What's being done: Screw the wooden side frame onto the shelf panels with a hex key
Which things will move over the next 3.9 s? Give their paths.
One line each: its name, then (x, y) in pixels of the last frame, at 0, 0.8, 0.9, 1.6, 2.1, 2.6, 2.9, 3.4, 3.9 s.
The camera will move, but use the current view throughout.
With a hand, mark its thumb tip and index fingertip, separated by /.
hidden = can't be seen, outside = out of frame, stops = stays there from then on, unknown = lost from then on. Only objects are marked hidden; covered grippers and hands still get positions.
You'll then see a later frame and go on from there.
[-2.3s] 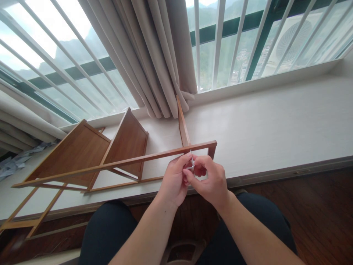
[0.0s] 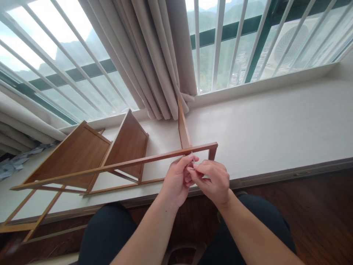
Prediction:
small wooden shelf panel: (184, 129) (184, 129) (184, 129) (184, 129) (185, 131) (184, 119) stops
wooden side frame: (119, 165) (119, 165) (119, 165) (119, 164) (154, 156) stops
left hand: (194, 155)/(197, 161) (183, 155)/(195, 146) (182, 154)/(197, 146) (189, 149)/(191, 149) (183, 140)/(190, 142) (190, 139)/(186, 143) (191, 139)/(186, 143) (191, 141)/(188, 144) (189, 140)/(187, 146)
right hand: (191, 169)/(193, 172) (190, 169)/(193, 171) (190, 169)/(192, 170) (190, 167)/(192, 170) (189, 167)/(193, 171) (189, 167)/(191, 170) (190, 168)/(192, 171) (190, 166)/(193, 171) (195, 167)/(184, 164)

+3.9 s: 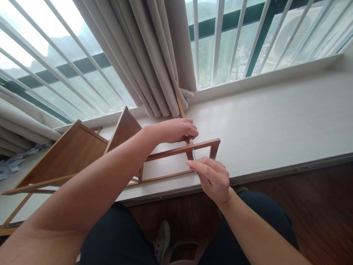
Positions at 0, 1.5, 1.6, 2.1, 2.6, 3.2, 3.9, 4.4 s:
right hand: (197, 166)/(185, 164) (191, 167)/(194, 171) (191, 167)/(193, 170) (195, 167)/(187, 162) (197, 165)/(187, 165) (200, 166)/(191, 166) stops

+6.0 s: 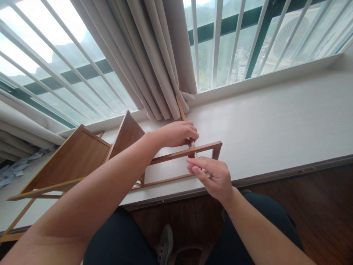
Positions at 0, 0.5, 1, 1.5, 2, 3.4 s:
small wooden shelf panel: (183, 117) (183, 117) (183, 118) (183, 118) (183, 118) (187, 132)
wooden side frame: (156, 160) (156, 160) (156, 160) (156, 160) (156, 160) (125, 165)
left hand: (190, 142)/(190, 147) (190, 142)/(191, 148) (190, 142)/(191, 147) (190, 142)/(191, 148) (190, 142)/(190, 148) (192, 172)/(196, 172)
right hand: (194, 169)/(186, 162) (194, 168)/(185, 160) (195, 169)/(186, 165) (194, 170)/(188, 170) (197, 179)/(190, 185) (210, 145)/(204, 148)

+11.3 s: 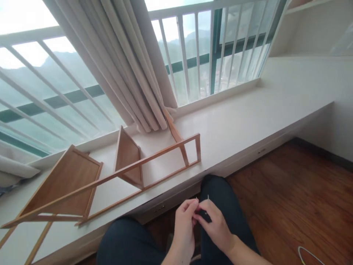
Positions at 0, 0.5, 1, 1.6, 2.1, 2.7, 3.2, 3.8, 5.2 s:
small metal hex key: (208, 198) (211, 176) (203, 166) (202, 165) (201, 167) (200, 168) (198, 172) (198, 175) hidden
small wooden shelf panel: (175, 134) (175, 134) (175, 134) (175, 135) (175, 137) (176, 137) (177, 139) (178, 142) (179, 142)
wooden side frame: (119, 172) (119, 172) (119, 172) (121, 168) (120, 171) (119, 173) (116, 177) (115, 181) (116, 180)
small metal screw: hidden (199, 181) (193, 172) (191, 169) (191, 170) (191, 171) (192, 176) stops
left hand: (198, 201)/(198, 204) (199, 178)/(196, 179) (187, 163)/(180, 164) (188, 156)/(186, 160) (188, 159)/(187, 164) (188, 159)/(187, 165) (188, 164)/(188, 169) (189, 168)/(188, 173) (192, 168)/(188, 175)
right hand: (198, 214)/(197, 211) (199, 182)/(199, 183) (194, 172)/(194, 174) (192, 171)/(192, 172) (192, 172)/(193, 174) (192, 173)/(192, 176) (193, 179)/(193, 181) (192, 181)/(193, 182) (193, 182)/(192, 182)

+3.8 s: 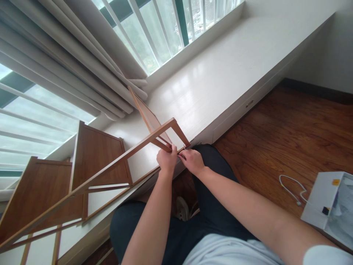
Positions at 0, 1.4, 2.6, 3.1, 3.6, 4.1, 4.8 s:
small metal hex key: (184, 149) hidden hidden hidden (185, 162) stops
left hand: (172, 145)/(173, 150) (175, 145)/(173, 153) (185, 175)/(186, 174) (184, 162)/(185, 163) (182, 159)/(184, 158) stops
right hand: (179, 156)/(180, 157) (180, 157)/(180, 157) (185, 188)/(184, 191) (185, 166)/(188, 173) (187, 166)/(188, 170) (186, 164)/(187, 167) (185, 164)/(186, 166)

